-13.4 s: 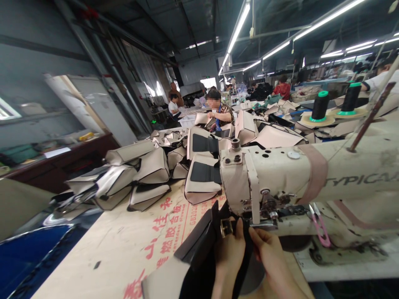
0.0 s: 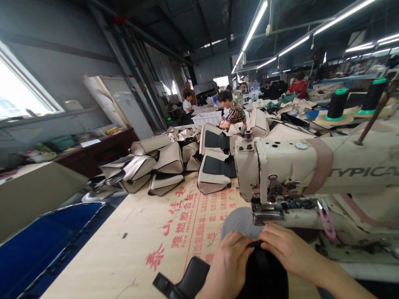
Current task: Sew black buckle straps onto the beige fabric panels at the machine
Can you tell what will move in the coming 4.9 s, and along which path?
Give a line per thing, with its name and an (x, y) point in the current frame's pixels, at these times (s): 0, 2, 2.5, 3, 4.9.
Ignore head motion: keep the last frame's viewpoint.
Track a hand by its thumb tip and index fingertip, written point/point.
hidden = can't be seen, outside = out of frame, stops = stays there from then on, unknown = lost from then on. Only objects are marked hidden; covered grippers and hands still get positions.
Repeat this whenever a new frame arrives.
beige bag with black lining and buckle strap: (256, 276) (225, 231) (224, 230) (207, 234) (209, 237)
right hand: (263, 244)/(258, 246) (254, 215)/(246, 219) (255, 211)/(249, 214) (254, 216)/(249, 217) (253, 213)/(252, 222)

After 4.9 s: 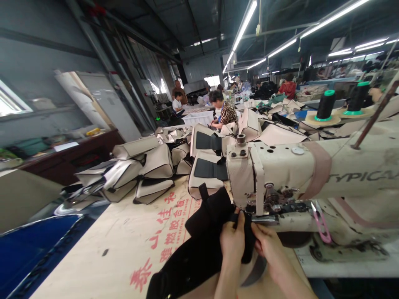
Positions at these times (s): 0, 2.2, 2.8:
left hand: (242, 215)/(246, 224) (241, 214)/(241, 213) (241, 212)/(242, 218)

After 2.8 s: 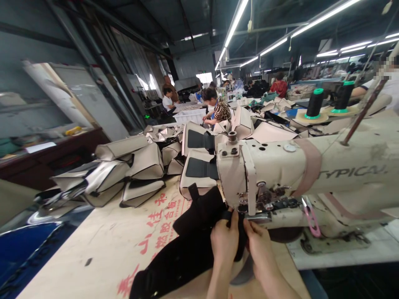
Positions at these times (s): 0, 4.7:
beige bag with black lining and buckle strap: (195, 253) (123, 266)
left hand: (235, 212)/(236, 218) (171, 250)/(174, 233)
right hand: (245, 218)/(241, 230) (228, 265)/(218, 246)

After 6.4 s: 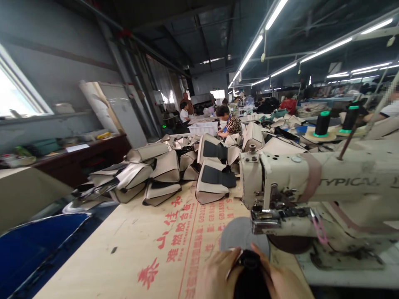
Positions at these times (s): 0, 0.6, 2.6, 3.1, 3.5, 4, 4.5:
beige bag with black lining and buckle strap: (248, 281) (255, 269) (239, 257) (237, 243) (236, 249) (228, 261) (227, 255)
left hand: (238, 267)/(241, 250) (247, 246)/(250, 248) (244, 212)/(243, 220) unknown
right hand: (263, 272)/(251, 246) (263, 256)/(258, 256) (257, 232)/(250, 240) (258, 223)/(247, 226) (256, 222)/(248, 225) (259, 227)/(255, 234) (259, 223)/(252, 228)

